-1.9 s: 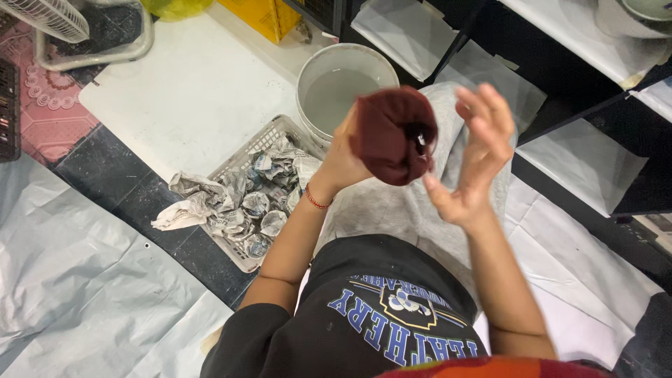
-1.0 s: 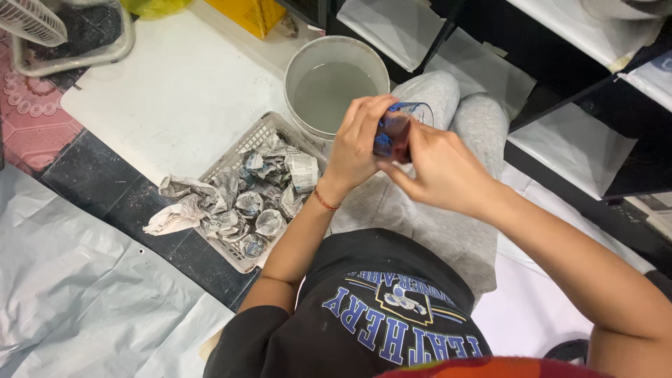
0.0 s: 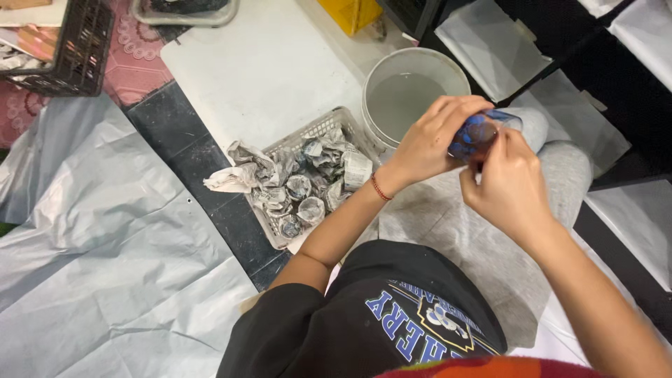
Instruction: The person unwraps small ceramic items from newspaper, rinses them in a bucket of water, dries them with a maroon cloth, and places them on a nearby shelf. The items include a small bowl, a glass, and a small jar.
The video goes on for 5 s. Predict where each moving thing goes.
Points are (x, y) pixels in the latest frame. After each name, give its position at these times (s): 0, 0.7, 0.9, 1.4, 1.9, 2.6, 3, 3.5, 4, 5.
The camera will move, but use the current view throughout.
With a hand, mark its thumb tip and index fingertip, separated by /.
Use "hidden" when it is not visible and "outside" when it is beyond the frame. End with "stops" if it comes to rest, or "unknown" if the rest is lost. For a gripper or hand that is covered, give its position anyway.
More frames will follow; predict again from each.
maroon cloth: (481, 142) (446, 165) (457, 165) (503, 146) (629, 160) (521, 153) (508, 156) (562, 163) (506, 167) (557, 207)
drinking glass with blue print: (483, 133) (446, 154) (458, 155) (481, 141) (455, 136) (471, 148) (484, 162) (473, 164) (490, 169) (507, 206)
left hand: (476, 157)/(486, 106) (432, 186)/(470, 136) (449, 180)/(474, 128) (466, 146)/(485, 116) (471, 161)/(453, 104) (485, 168)/(488, 117) (490, 187)/(498, 135) (476, 196)/(493, 134) (477, 192)/(508, 145) (490, 216)/(537, 195)
right hand: (473, 164)/(489, 126) (459, 184)/(436, 148) (458, 188)/(458, 143) (475, 155)/(475, 147) outside/(652, 135) (510, 169)/(570, 131) (502, 151)/(521, 132) (561, 171)/(606, 115) (494, 188)/(486, 164) (523, 207)/(590, 182)

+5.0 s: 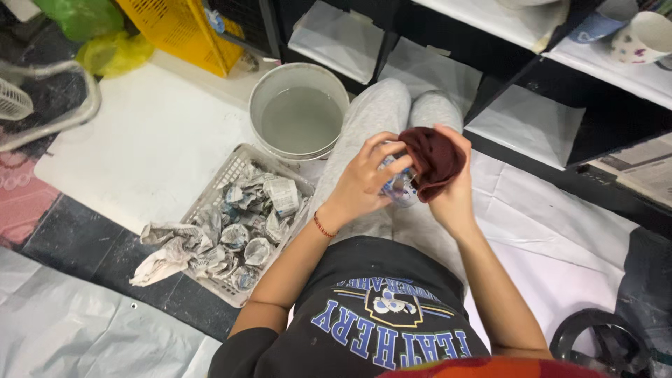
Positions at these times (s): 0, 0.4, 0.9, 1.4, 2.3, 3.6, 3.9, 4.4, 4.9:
maroon cloth: (433, 161) (478, 159) (524, 175) (558, 162) outside outside outside outside (632, 75)
drinking glass with blue print: (399, 178) (440, 141) (486, 152) (511, 189) outside outside outside outside outside
plain clear glass: hidden hidden hidden hidden (653, 12) (666, 17) (660, 5) (650, 17) hidden
left hand: (395, 191)/(411, 160) (436, 177)/(407, 118) (474, 174)/(465, 121) (485, 180)/(513, 157) outside/(644, 48) (639, 34)/(664, 22) (637, 39)/(671, 17) (620, 61)/(653, 22) (585, 94)/(629, 46)
right hand: (411, 173)/(442, 131) (446, 155)/(501, 148) (494, 166)/(534, 172) (534, 162)/(568, 146) (660, 83)/outside outside (670, 55)/outside (655, 57)/outside (617, 89)/(650, 48)

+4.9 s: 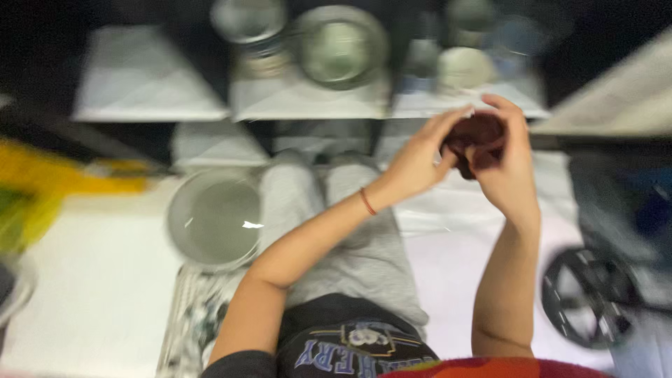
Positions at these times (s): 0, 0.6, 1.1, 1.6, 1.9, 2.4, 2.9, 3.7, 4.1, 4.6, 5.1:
maroon cloth: (476, 142) (346, 233) (125, 268) (122, 149) (103, 127) (81, 169) hidden hidden hidden hidden hidden
crumpled printed newspaper bundle: (232, 303) (232, 303) (232, 303) (232, 303) (232, 303) (232, 303) (232, 303) (232, 303) (237, 318) (239, 329) (243, 329)
left hand: (450, 154)/(468, 108) (342, 221)/(341, 208) (135, 274)/(109, 249) (129, 156)/(105, 142) (124, 158)/(103, 136) (114, 220)/(82, 199) (139, 348)/(130, 335) (241, 336)/(217, 328) (266, 314)/(247, 308) (236, 339)/(224, 341) (259, 322)/(249, 310)
right hand: (473, 149)/(484, 112) (367, 235)/(354, 223) (123, 255)/(108, 238) (143, 137)/(112, 111) (126, 149)/(110, 120) (104, 209)/(88, 182) (157, 319)/(146, 316) (241, 317)/(236, 320) (235, 325)/(232, 325) (236, 315)/(236, 312) (242, 312)/(236, 309)

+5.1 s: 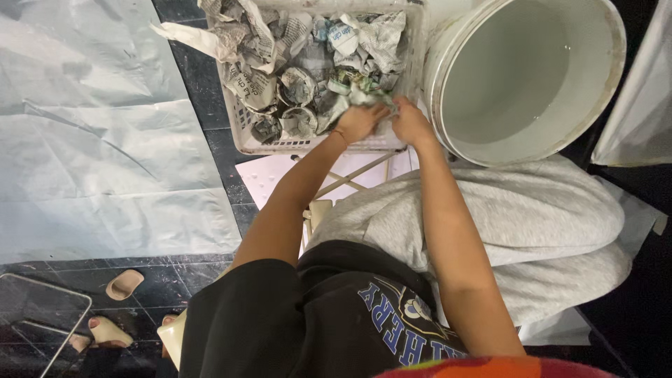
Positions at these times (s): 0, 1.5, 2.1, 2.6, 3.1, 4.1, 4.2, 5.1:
crumpled newspaper wrapper: hidden (388, 111) (386, 103) (382, 111) (377, 110) (350, 113) (350, 108) (351, 115)
crumpled printed newspaper bundle: (359, 94) (337, 97) (337, 97) (337, 97) (337, 97) hidden hidden hidden
left hand: (377, 125)/(388, 106) (373, 110)/(376, 96) (376, 112)/(386, 99) (378, 112)/(376, 98) (372, 97)/(365, 92) (340, 86)/(359, 82) (339, 86)/(360, 87) (339, 96)/(359, 97)
right hand: (397, 117)/(395, 99) (400, 113)/(397, 98) (395, 109)/(393, 96) (396, 108)/(393, 93) (386, 103)/(389, 93) (362, 114)/(360, 111) (363, 117)/(358, 107) (358, 124)/(376, 104)

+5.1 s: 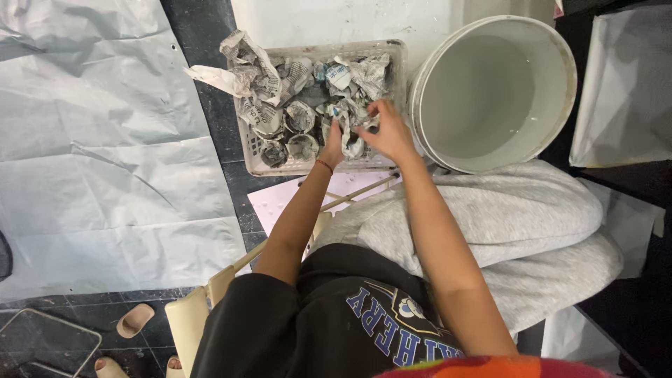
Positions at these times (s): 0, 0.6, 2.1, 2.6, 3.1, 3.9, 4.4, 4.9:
small brown cup: hidden hidden (383, 115) (402, 120) (643, 235) (472, 127) (462, 126) (465, 121)
crumpled newspaper wrapper: (352, 128) (361, 130) (373, 96) stops
left hand: (341, 117)/(358, 118) (349, 118)/(363, 115) (366, 143)/(370, 128) (383, 114)/(387, 108) (613, 228)/(654, 190) (464, 123)/(460, 122) (461, 130)/(456, 120) (478, 104)/(478, 113)
right hand: (358, 129)/(372, 112) (380, 105)/(393, 100) (395, 112)/(401, 107) (413, 116)/(417, 104) (662, 268)/outside (474, 128)/(488, 118) (477, 131)/(472, 132) (470, 132)/(473, 128)

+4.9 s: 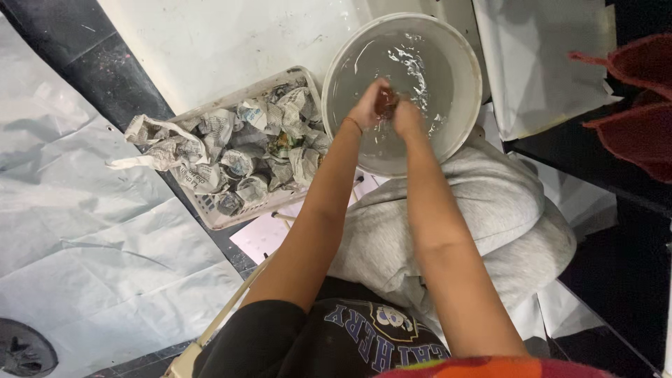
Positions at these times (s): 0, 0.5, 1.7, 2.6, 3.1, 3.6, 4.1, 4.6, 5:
maroon cloth: (637, 105) (637, 105) (637, 105) (637, 105) (637, 105) (637, 105) (637, 105) (637, 105) outside
small brown cup: (385, 102) (374, 95) (388, 95) (392, 98) (392, 92) (409, 97) (422, 108) (430, 114) (463, 91)
left hand: (389, 82)/(394, 89) (364, 72)/(379, 76) (382, 89)/(383, 88) (384, 85)/(379, 83) (386, 76)/(392, 84) (395, 82)/(402, 78) (419, 101)/(415, 85) (440, 126)/(434, 97) (463, 85)/(453, 62)
right hand: (395, 110)/(398, 103) (373, 111)/(379, 88) (388, 91)/(388, 91) (398, 90)/(390, 90) (394, 107)/(388, 94) (437, 104)/(435, 81) (438, 126)/(444, 87) (515, 165)/(526, 151) outside

